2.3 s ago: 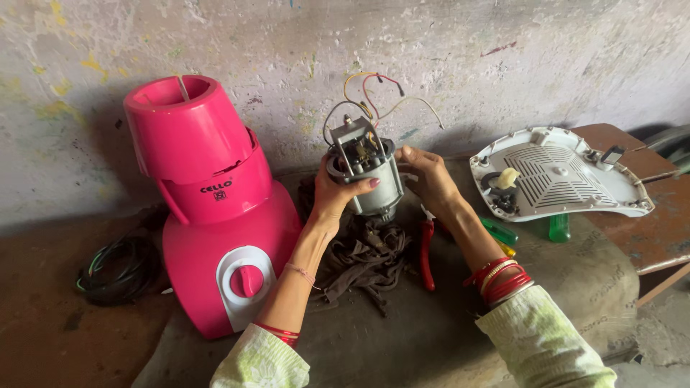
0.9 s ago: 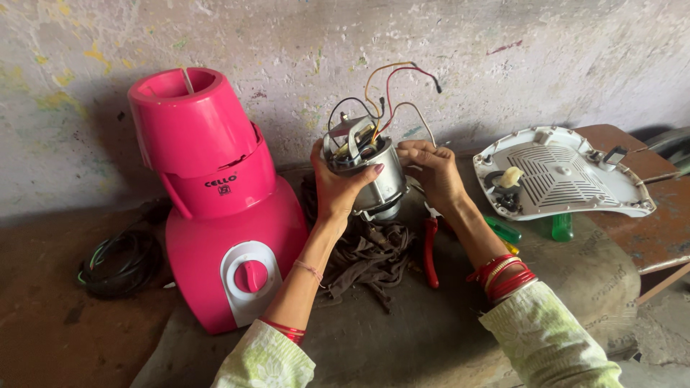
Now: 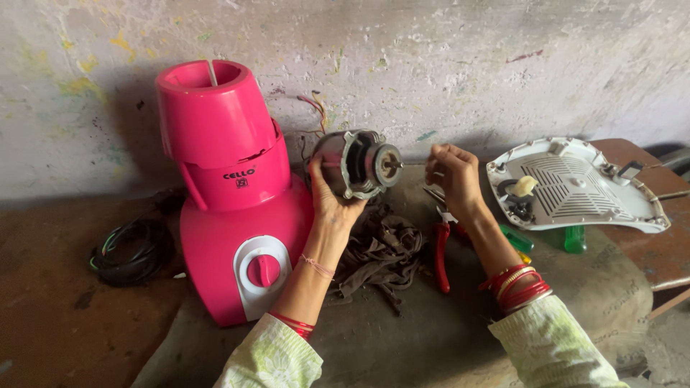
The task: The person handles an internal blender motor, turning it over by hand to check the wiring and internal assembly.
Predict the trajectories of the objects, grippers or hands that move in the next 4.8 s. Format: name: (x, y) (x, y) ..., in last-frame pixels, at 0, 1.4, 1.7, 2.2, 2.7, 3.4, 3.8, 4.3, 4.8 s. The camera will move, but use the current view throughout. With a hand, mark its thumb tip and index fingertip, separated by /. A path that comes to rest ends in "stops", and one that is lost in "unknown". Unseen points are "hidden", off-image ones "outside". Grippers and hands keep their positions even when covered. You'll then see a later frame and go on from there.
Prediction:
silver blender motor with wires: (354, 165) (356, 168) (355, 167) (356, 169) (357, 167) (360, 167) (361, 168) (366, 163) (366, 155)
dark brown rag: (377, 253) (377, 253) (377, 253) (377, 253) (377, 253) (377, 253) (377, 253) (371, 251) (430, 227)
left hand: (317, 152)/(345, 146) (329, 156)/(348, 155) (327, 157)/(346, 154) (327, 157)/(345, 155) (327, 156)/(348, 153) (339, 156)/(351, 153) (341, 157)/(352, 154) (341, 153)/(351, 147) (339, 151)/(347, 145)
right hand: (435, 146)/(432, 160) (401, 173)/(412, 180) (402, 172)/(412, 181) (413, 161)/(416, 176) (381, 189)/(404, 151) (386, 180)/(406, 147) (394, 183)/(408, 150) (376, 260)/(375, 245) (469, 193)/(465, 186)

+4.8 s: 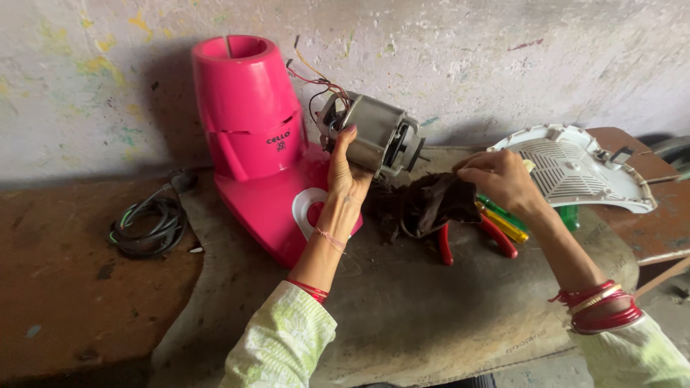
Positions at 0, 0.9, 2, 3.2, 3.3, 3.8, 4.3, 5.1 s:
silver blender motor with wires: (373, 135) (379, 129) (362, 124) (351, 143) (352, 139) stops
dark brown rag: (433, 203) (437, 207) (390, 208) (452, 199) (454, 193) (446, 190) (447, 187) (453, 188)
pink blender housing: (265, 156) (260, 155) (243, 161) stops
left hand: (348, 130)/(354, 126) (353, 124)/(359, 122) (335, 120)/(339, 111) (362, 135)/(339, 116) (362, 133)/(338, 116) (357, 129)/(330, 117) stops
right hand: (470, 170)/(465, 165) (349, 238)/(339, 202) (397, 207)/(395, 185) (391, 137)/(395, 132) (381, 146)/(388, 140) (383, 128)/(387, 123) (385, 122)/(386, 114) (378, 157)/(376, 149)

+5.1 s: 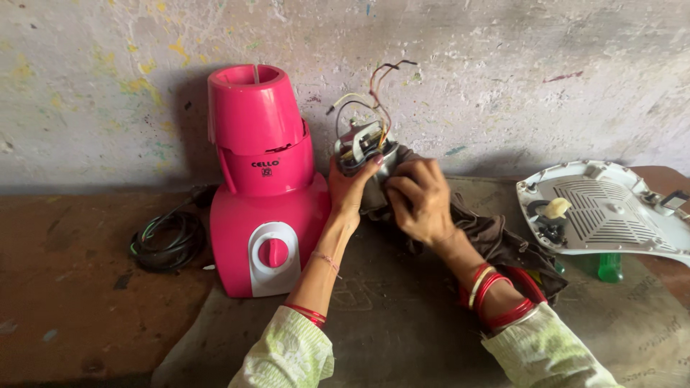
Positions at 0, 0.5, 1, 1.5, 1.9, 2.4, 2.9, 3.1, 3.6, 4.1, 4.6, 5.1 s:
silver blender motor with wires: (368, 167) (371, 167) (377, 168) (392, 172) (392, 163) (396, 175) (385, 174) (381, 174) (384, 171) (375, 171) stops
dark brown rag: (469, 230) (455, 223) (465, 226) (485, 234) (487, 234) (486, 233) (453, 228) (451, 220) (451, 217) (450, 235) (446, 212) (444, 228)
left hand: (377, 159)/(356, 148) (381, 162)/(358, 145) (391, 171)/(365, 146) (405, 188)/(372, 131) (404, 187)/(369, 129) (402, 189)/(374, 134) (390, 180)/(363, 142) (389, 178)/(361, 144) (391, 181)/(367, 143) (389, 169)/(362, 148) stops
right hand: (394, 190)/(392, 182) (419, 155)/(428, 156) (412, 164)/(419, 156) (429, 169)/(431, 160) (420, 171)/(418, 164) (454, 148)/(451, 150) (429, 198)/(425, 192) (428, 174)/(428, 167) (444, 177)/(441, 172) (409, 196)/(409, 188) (453, 160)/(451, 150) (418, 194)/(416, 175)

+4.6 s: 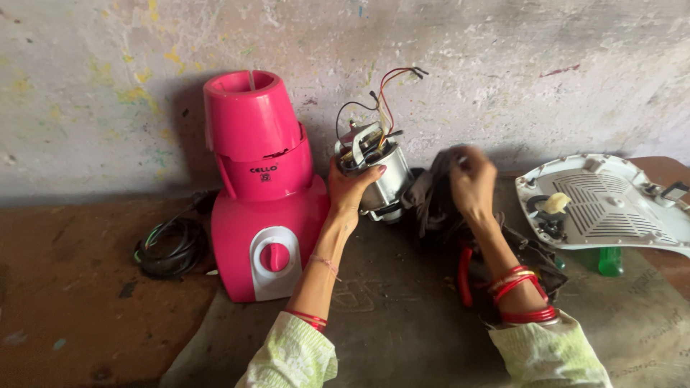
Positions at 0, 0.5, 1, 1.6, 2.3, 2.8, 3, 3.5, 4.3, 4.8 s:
silver blender motor with wires: (375, 172) (370, 171) (373, 167) (397, 180) (381, 177) stops
dark brown rag: (444, 210) (443, 226) (444, 224) (451, 227) (460, 205) (473, 226) (476, 228) (473, 228) (460, 234) (446, 215)
left hand: (382, 169)/(357, 148) (381, 167)/(354, 150) (392, 160)/(362, 151) (359, 151)/(343, 142) (378, 162)/(352, 144) (390, 167)/(359, 150) stops
right hand: (449, 158)/(447, 148) (415, 193)/(413, 174) (406, 180)/(417, 152) (431, 174)/(421, 157) (487, 150)/(493, 153) (407, 172)/(412, 163) (417, 166)/(418, 157) (411, 167)/(415, 158) (410, 199)/(405, 188) (433, 168)/(432, 163)

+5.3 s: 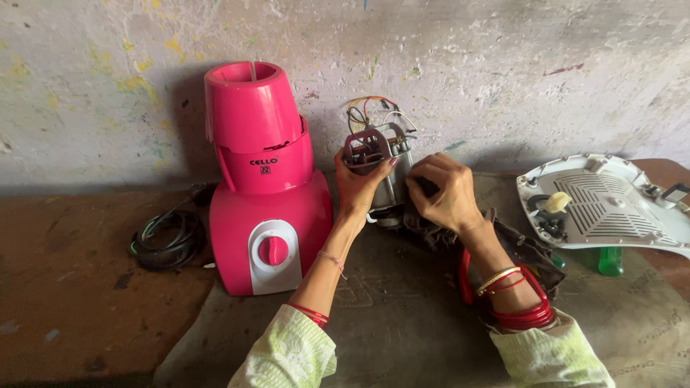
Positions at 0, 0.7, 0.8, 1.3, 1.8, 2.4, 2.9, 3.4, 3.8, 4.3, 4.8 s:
silver blender motor with wires: (381, 174) (376, 172) (377, 173) (387, 174) (389, 173) (384, 173) (390, 170) (389, 175) (412, 175) (407, 181) (375, 159)
dark brown rag: (453, 232) (434, 213) (435, 218) (445, 223) (442, 213) (448, 215) (440, 219) (441, 218) (450, 221) (454, 224) (447, 203)
left hand: (393, 161)/(358, 143) (393, 162)/(357, 143) (393, 160)/(357, 143) (402, 165)/(367, 137) (406, 168)/(370, 138) (397, 161)/(361, 141) (371, 149)/(357, 141) (342, 144)/(346, 142) (401, 175)/(374, 138) (405, 189)/(395, 144) (381, 159)/(354, 130)
right hand: (412, 183)/(414, 175) (408, 174)/(425, 152) (397, 181)/(416, 155) (428, 163)/(430, 150) (439, 168)/(435, 157) (447, 175)/(440, 171) (399, 180)/(429, 152) (411, 185)/(427, 151) (436, 187)/(434, 153) (441, 193)/(435, 155) (457, 152)/(454, 142)

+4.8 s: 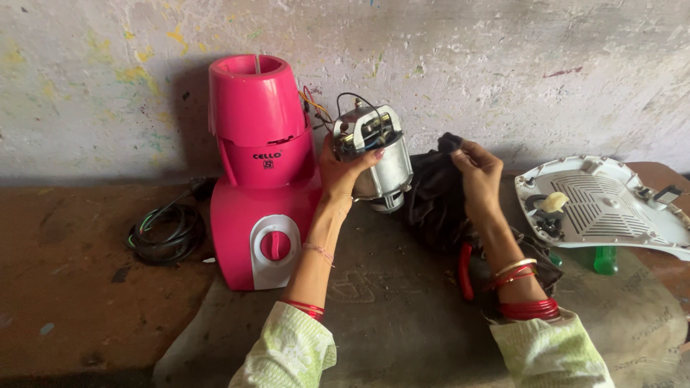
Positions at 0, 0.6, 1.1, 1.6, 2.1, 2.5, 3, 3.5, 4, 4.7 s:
dark brown rag: (444, 202) (451, 231) (478, 228) (480, 228) (479, 227) (449, 224) stops
left hand: (381, 156)/(354, 127) (390, 160)/(369, 136) (391, 156)/(370, 135) (395, 157)/(374, 134) (393, 159)/(370, 136) (394, 161)/(371, 132) (391, 161)/(368, 133) (395, 162)/(371, 134) stops
right hand: (454, 151)/(452, 141) (421, 180)/(416, 169) (403, 179)/(397, 171) (426, 161)/(423, 150) (404, 195)/(397, 191) (429, 177)/(423, 174) (413, 194)/(408, 184) (415, 192)/(408, 187) (419, 183)/(414, 179) (416, 187)/(410, 182)

